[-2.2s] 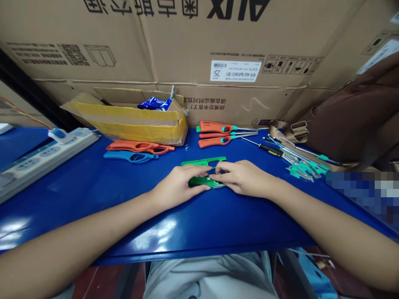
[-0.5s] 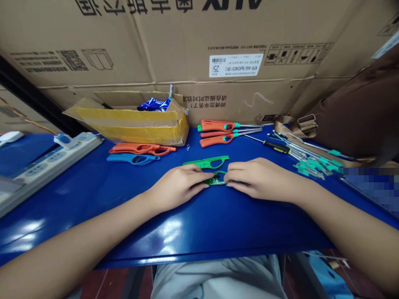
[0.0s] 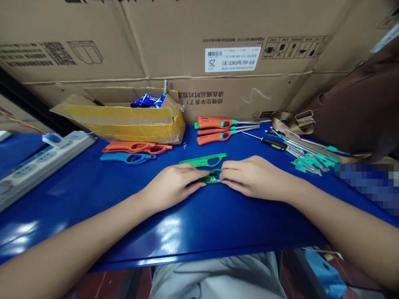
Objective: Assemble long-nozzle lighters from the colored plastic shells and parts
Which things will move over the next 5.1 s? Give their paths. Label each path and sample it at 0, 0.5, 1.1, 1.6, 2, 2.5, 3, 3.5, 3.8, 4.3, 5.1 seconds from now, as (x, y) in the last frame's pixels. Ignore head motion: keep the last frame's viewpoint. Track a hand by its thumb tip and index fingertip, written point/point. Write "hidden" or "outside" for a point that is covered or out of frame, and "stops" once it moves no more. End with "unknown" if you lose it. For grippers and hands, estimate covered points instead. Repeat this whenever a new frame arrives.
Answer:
green lighter shell with metal nozzle and wiring: (211, 178) (211, 178) (211, 177) (210, 177) (211, 178) (212, 177) (212, 178) (211, 179) (211, 179) (212, 184) (213, 186)
left hand: (204, 185)/(211, 175) (204, 184)/(211, 175) (203, 183)/(210, 175) (199, 185)/(209, 179) (199, 184)/(209, 177) (200, 184)/(210, 179) (202, 185)/(211, 178) (203, 185)/(212, 182) (201, 185)/(210, 186) (206, 189)/(209, 189) (209, 192)/(216, 190)
right hand: (224, 181)/(225, 182) (224, 185)/(221, 184) (228, 186)/(228, 189) (229, 176)/(226, 178) (240, 174)/(238, 179) (237, 174)/(241, 181) (244, 174)/(242, 181) (234, 182)/(234, 184) (225, 185)/(224, 182) (220, 188)/(219, 186) (224, 190)/(218, 188)

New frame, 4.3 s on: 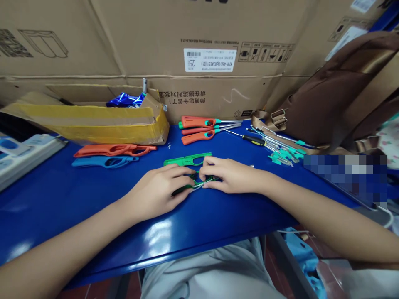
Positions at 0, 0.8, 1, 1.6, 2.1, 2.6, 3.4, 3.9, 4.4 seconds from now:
left hand: (191, 188)/(194, 187) (194, 190)/(200, 188) (195, 191)/(201, 187) (193, 191)/(200, 188) (194, 191)/(201, 189) (194, 191)/(202, 187) (194, 192)/(203, 189) (194, 192)/(199, 191) (194, 192)/(199, 192)
right hand: (205, 185)/(204, 184) (208, 187)/(203, 186) (211, 186)/(207, 188) (217, 185)/(213, 187) (209, 185)/(209, 185) (207, 182)/(208, 184) (208, 182)/(210, 185) (211, 181)/(211, 186) (210, 183)/(209, 189)

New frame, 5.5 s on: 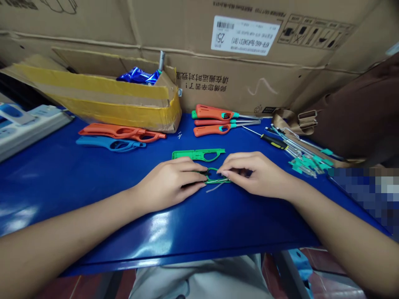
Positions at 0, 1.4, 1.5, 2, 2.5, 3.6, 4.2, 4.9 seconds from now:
green lighter shell with metal nozzle and wiring: (211, 179) (204, 171) (204, 172) (204, 171) (204, 171) (205, 175) (204, 177) (205, 180)
teal plastic trigger: hidden hidden hidden (307, 176) (303, 175) (242, 148) (216, 170) (213, 178)
left hand: (204, 184)/(209, 182) (202, 176)/(209, 168) (201, 176)/(209, 168) (202, 176)/(210, 168) (202, 176)/(210, 168) (204, 181)/(212, 171) (203, 182)/(208, 174) (203, 185)/(208, 177)
right hand: (225, 173)/(219, 177) (292, 157)/(302, 156) (293, 161)/(301, 159) (298, 173)/(302, 170) (300, 175)/(297, 169) (247, 153)/(249, 155) (226, 172)/(225, 174) (224, 176)/(226, 181)

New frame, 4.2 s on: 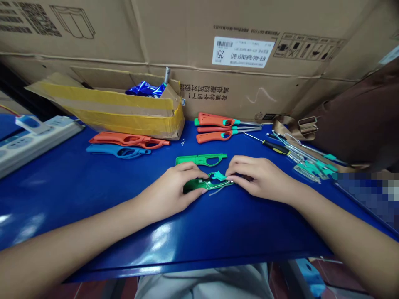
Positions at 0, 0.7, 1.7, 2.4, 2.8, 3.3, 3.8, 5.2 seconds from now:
green lighter shell with metal nozzle and wiring: (207, 184) (208, 186) (207, 187) (211, 186) (212, 186) (212, 187) (212, 186) (215, 186)
teal plastic trigger: (218, 176) (216, 184) (215, 184) (216, 186) (215, 185) (215, 184) (222, 183) (222, 183)
left hand: (206, 188)/(211, 180) (206, 191)/(211, 183) (207, 192)/(210, 183) (203, 195)/(211, 186) (202, 194)/(209, 187) (207, 194)/(205, 191) (207, 193)/(205, 189) (209, 194)/(213, 184)
right hand: (229, 178)/(227, 180) (226, 182)/(229, 187) (224, 186)/(226, 190) (224, 187)/(225, 192) (222, 185)/(222, 190) (226, 192)/(225, 189) (234, 172)/(236, 174) (248, 170)/(245, 167)

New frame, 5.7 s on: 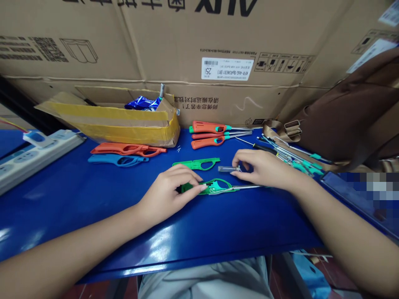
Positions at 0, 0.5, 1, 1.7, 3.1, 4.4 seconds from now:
green lighter shell with metal nozzle and wiring: (209, 188) (201, 189) (207, 189) stops
clear lighter fuel tank: (228, 169) (208, 191) (200, 183) (200, 184) stops
left hand: (204, 187)/(201, 191) (208, 191)/(213, 185) (203, 182)/(209, 182) stops
right hand: (234, 174)/(236, 170) (215, 192)/(210, 186) (218, 195)/(216, 189) (217, 190)/(220, 184) (219, 189)/(220, 189) (215, 186)/(221, 185)

